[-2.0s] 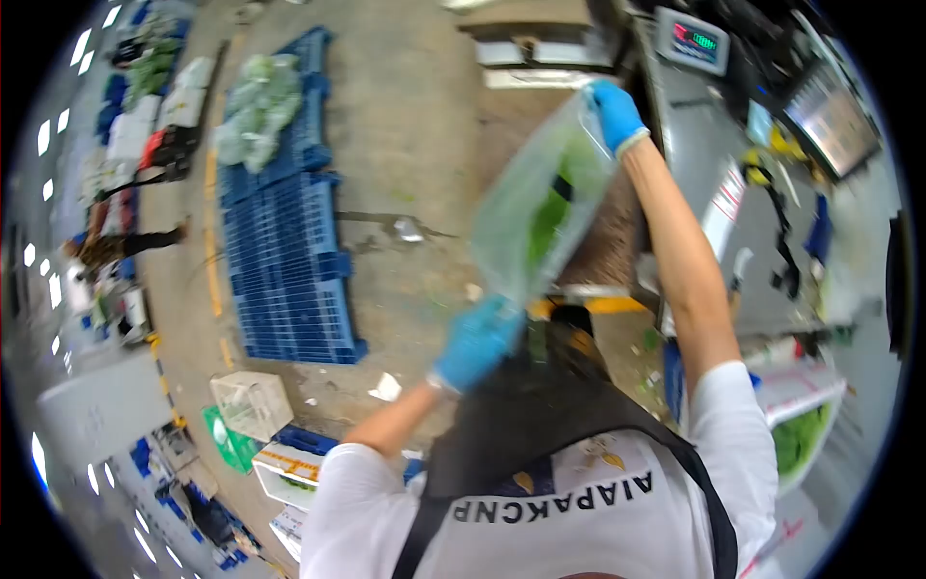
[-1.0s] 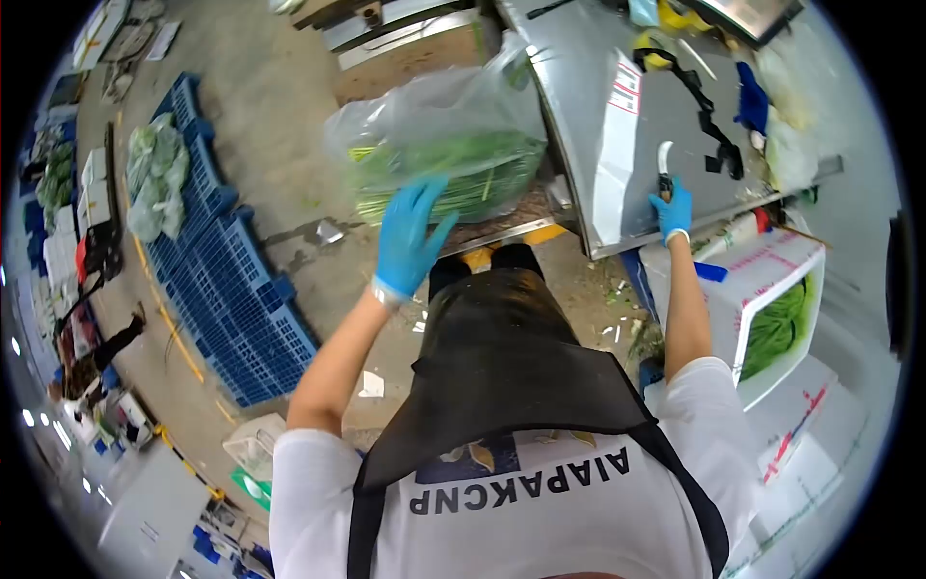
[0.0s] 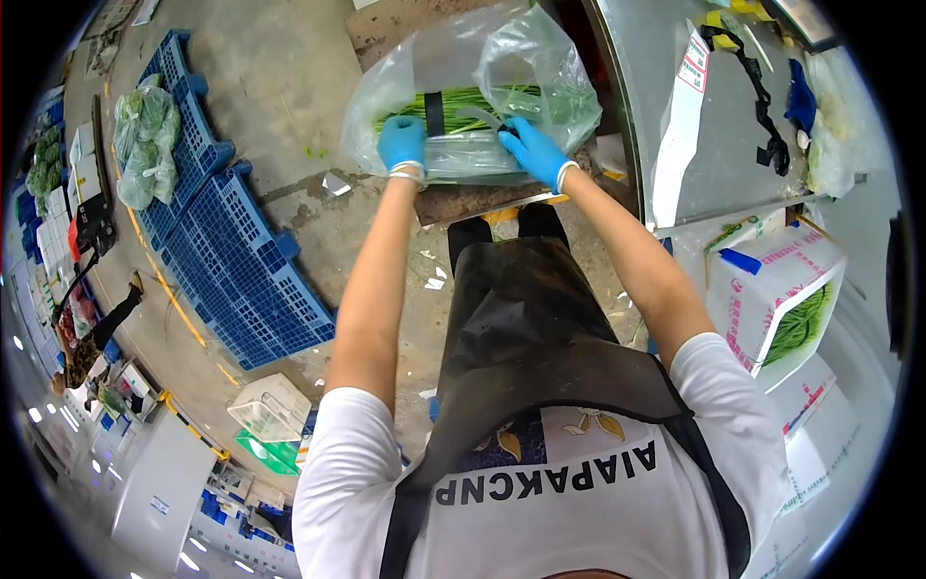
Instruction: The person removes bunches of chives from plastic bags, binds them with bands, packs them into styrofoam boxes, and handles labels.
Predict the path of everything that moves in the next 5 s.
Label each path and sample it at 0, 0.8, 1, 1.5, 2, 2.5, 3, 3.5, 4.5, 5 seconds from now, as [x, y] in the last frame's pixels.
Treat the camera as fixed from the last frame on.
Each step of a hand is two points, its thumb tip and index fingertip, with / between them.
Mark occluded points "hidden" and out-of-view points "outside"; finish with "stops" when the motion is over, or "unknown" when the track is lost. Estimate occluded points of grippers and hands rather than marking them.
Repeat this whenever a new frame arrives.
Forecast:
clear plastic bag of chives: [470, 101] [482, 117] [483, 120] [487, 119] [498, 119] [492, 107] [493, 108] [511, 140] [471, 153] [476, 134]
curved knife with wooden handle: [492, 122] [492, 126] [488, 144] [485, 158] [481, 174] [740, 161] [734, 167] stops
large handful of chives: hidden hidden hidden hidden hidden hidden hidden hidden [467, 134] [571, 110]
left hand: [421, 119]/[413, 121] [448, 153]/[446, 147] [452, 154]/[450, 150] [444, 155]/[446, 156] [456, 145]/[453, 146] [464, 149]/[461, 133] [441, 95]/[452, 61] [366, 183]/[366, 176] [345, 188]/[341, 164] [415, 168]/[320, 125]
right hand: [503, 136]/[506, 132] [491, 124]/[503, 144] [461, 140]/[476, 157] [443, 162]/[458, 157] [477, 184]/[482, 174] [732, 157]/[743, 150] [601, 153]/[597, 127] [395, 166]/[401, 152] [481, 148]/[473, 103] [604, 112]/[604, 40]

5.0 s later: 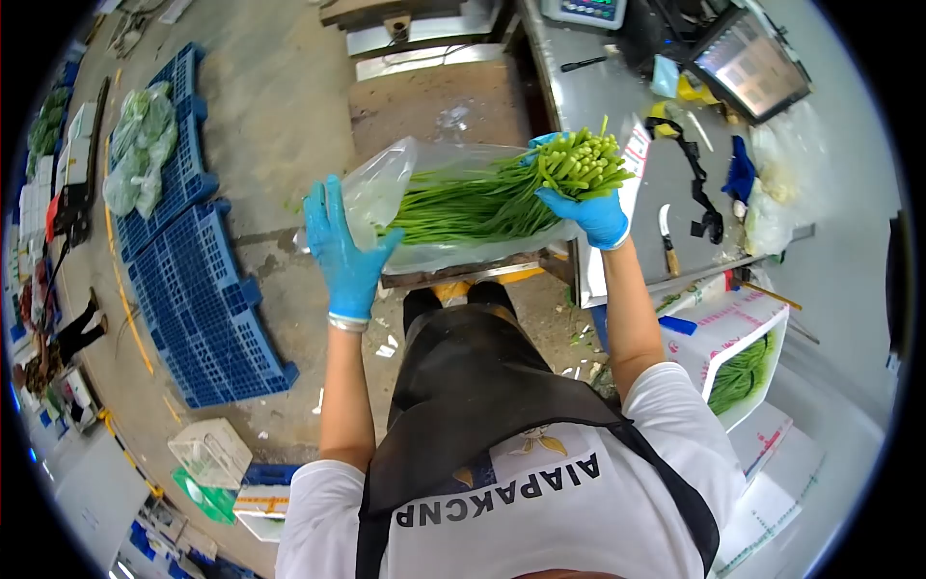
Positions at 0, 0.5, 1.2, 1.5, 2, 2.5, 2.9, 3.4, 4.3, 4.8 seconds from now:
clear plastic bag of chives: [441, 210] [437, 190] [482, 218] [482, 218] [482, 218] [474, 206] [443, 199] [450, 215] [445, 214] [446, 205]
large handful of chives: [514, 193] [713, 283] [814, 464] [776, 460] [714, 372] hidden hidden hidden hidden hidden
medium handful of chives: hidden hidden hidden hidden hidden hidden hidden hidden [459, 194] [628, 194]
left hand: [396, 227]/[334, 180] [540, 333]/[482, 171] [543, 286]/[558, 217] [650, 305]/[670, 262] [619, 345]/[635, 303] [486, 262]/[470, 227] [332, 197]/[336, 192] [318, 237]/[322, 217] [330, 230]/[328, 212] [345, 232]/[325, 211]
right hand: [537, 194]/[543, 142] [791, 316]/[805, 218] unknown

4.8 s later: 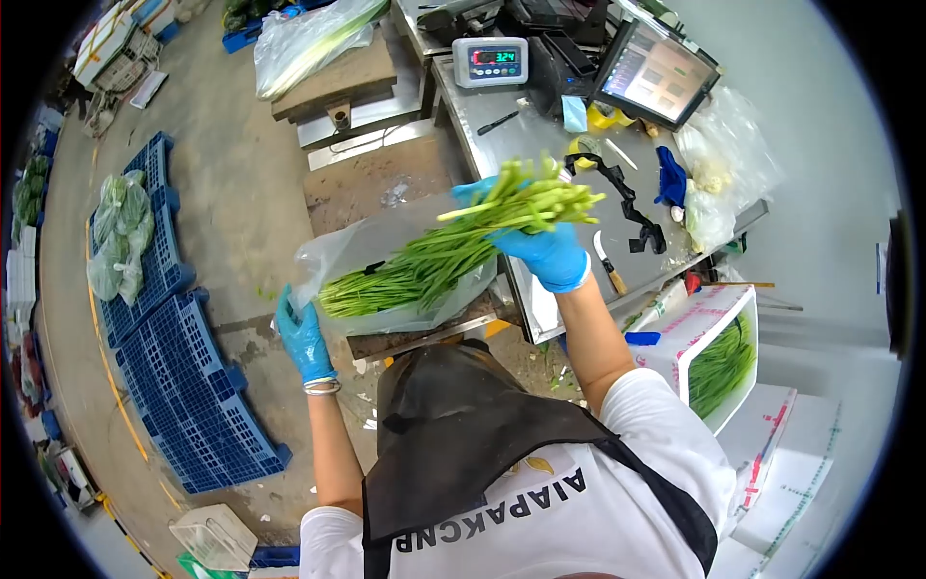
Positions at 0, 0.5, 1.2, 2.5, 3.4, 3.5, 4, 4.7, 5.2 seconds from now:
medium handful of chives: [492, 224] [710, 285] [749, 408] hidden hidden hidden hidden hidden hidden
small handful of chives: hidden hidden hidden hidden [507, 230] [533, 233] [561, 299] [254, 411] [315, 337]
few chive stalks: hidden hidden hidden hidden hidden hidden hidden [554, 190] [423, 249]
left hand: [307, 302]/[289, 286] [308, 288]/[271, 280] [443, 189]/[415, 155] [305, 282]/[294, 261] [297, 285]/[277, 266] [294, 286]/[272, 267] [568, 276]/[556, 232] [304, 348]/[254, 313] [315, 297]/[309, 298]
right hand: [486, 235]/[475, 182] [817, 310]/[824, 265] [798, 378]/[793, 382] [346, 281]/[342, 277] [504, 236]/[491, 209] [556, 236]/[538, 206] [579, 268]/[554, 251] [555, 142]/[525, 139] [360, 299]/[358, 292]

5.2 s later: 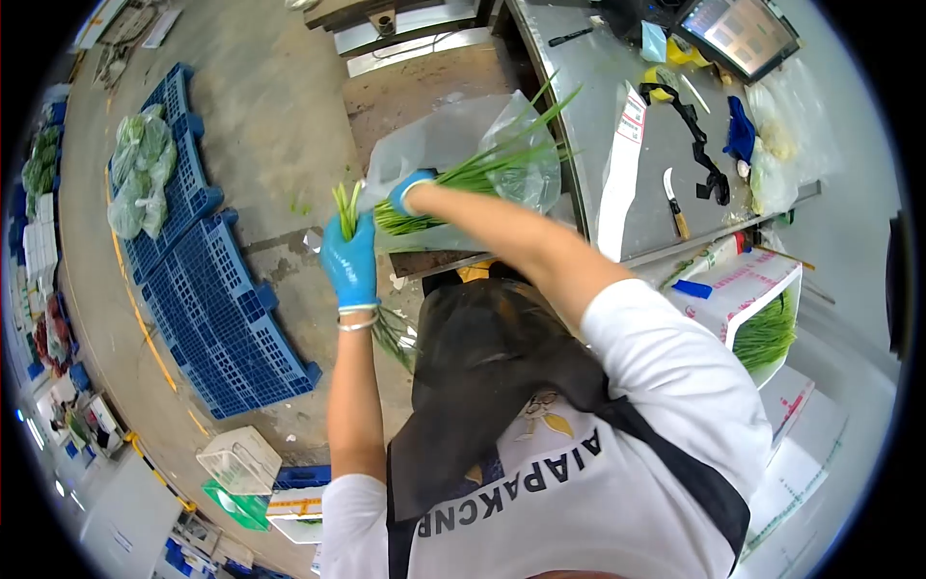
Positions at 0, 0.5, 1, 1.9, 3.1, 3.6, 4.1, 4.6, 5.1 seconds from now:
clear plastic bag of chives: [466, 171] [466, 171] [466, 171] [446, 184] [450, 235] [444, 224] [456, 212] [450, 222] [445, 206]
small handful of chives: [362, 261] [337, 301] [768, 264] hidden hidden hidden hidden hidden hidden
left hand: [363, 213]/[354, 214] [348, 253]/[362, 222] [703, 207]/[700, 168] [338, 153]/[328, 136] [389, 328]/[376, 270] [474, 260]/[475, 252] [426, 223]/[422, 195] [449, 269]/[444, 261] [606, 167]/[591, 160]
right hand: [411, 214]/[407, 206] [471, 264]/[443, 193] [753, 285]/[747, 271] [588, 168]/[609, 124] [570, 284]/[557, 207] [489, 240]/[475, 200] [514, 199]/[494, 193] [498, 187]/[500, 183] [624, 185]/[631, 166]

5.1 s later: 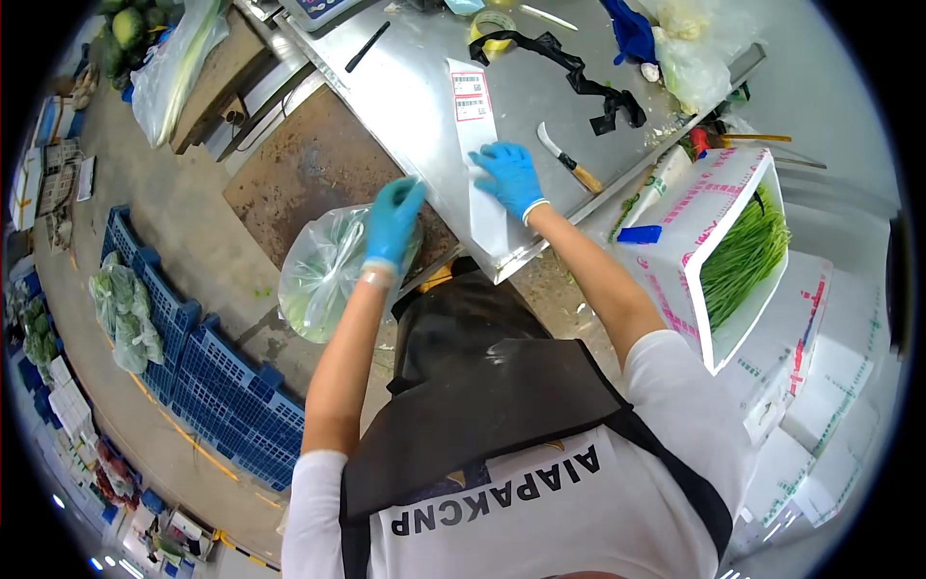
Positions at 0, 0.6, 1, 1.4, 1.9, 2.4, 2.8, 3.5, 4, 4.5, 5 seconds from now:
clear plastic bag of chives: [336, 272] [336, 272] [336, 272] [336, 272] [351, 289] [353, 291] [318, 313] [98, 395] hidden hidden hidden
white label backing strip: [479, 159] [495, 196] [504, 182] [499, 153] stops
red-bordered white label: [467, 84] [500, 134] [533, 134] [559, 103] [352, 244] hidden hidden hidden hidden hidden hidden
left hand: [421, 189]/[414, 182] [500, 163]/[497, 159] [514, 160]/[510, 153] [393, 189]/[348, 167] [363, 316]/[361, 302] [363, 312]/[364, 309] [326, 317]/[328, 305] [89, 390]/[85, 386] [284, 389]/[285, 375] [456, 437]/[462, 420] [517, 345]/[519, 327]
right hand: [479, 178]/[477, 154] [513, 152]/[512, 143] [543, 128]/[542, 130] [562, 113]/[560, 108] [347, 268]/[346, 262] [359, 288]/[340, 250] [354, 289]/[341, 259] [254, 397]/[249, 381] [350, 449]/[357, 438] [507, 465]/[527, 450] [679, 403]/[695, 396]

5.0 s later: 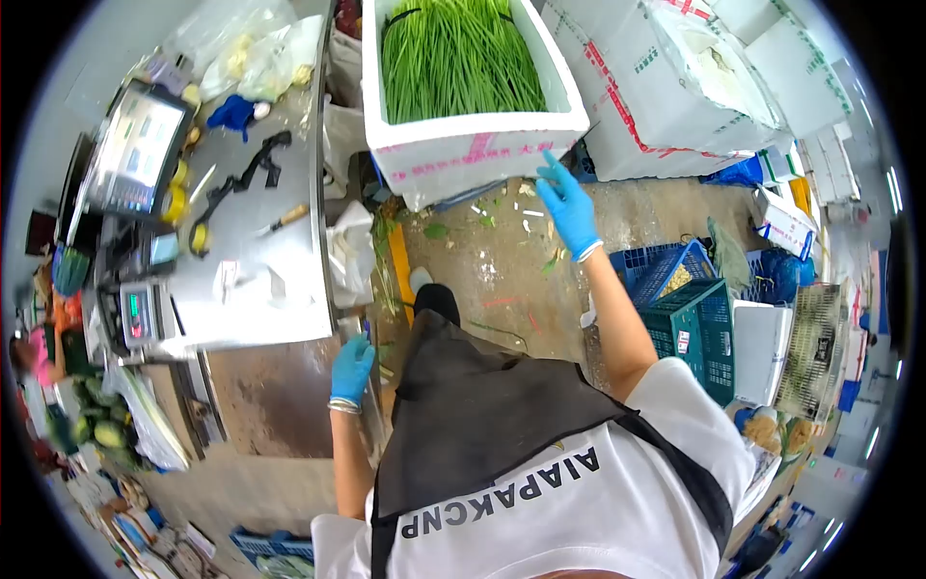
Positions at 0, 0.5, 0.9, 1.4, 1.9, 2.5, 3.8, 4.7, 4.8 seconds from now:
thick bunch of chives: hidden [470, 66] [470, 66] [470, 66] [470, 66] [488, 66] [503, 37] outside outside
left hand: [371, 349]/[364, 336] [381, 77]/[383, 74] [468, 42]/[455, 25] [480, 41]/[456, 6] [465, 31]/[492, 14] [473, 30]/[492, 9] [507, 11]/[464, 3] outside outside
right hand: [540, 188]/[548, 159] [504, 54]/[500, 54] [473, 62]/[485, 58] [502, 35]/[499, 41] [519, 52]/[514, 59] [678, 71]/[673, 66] [515, 0]/[505, 9] outside outside

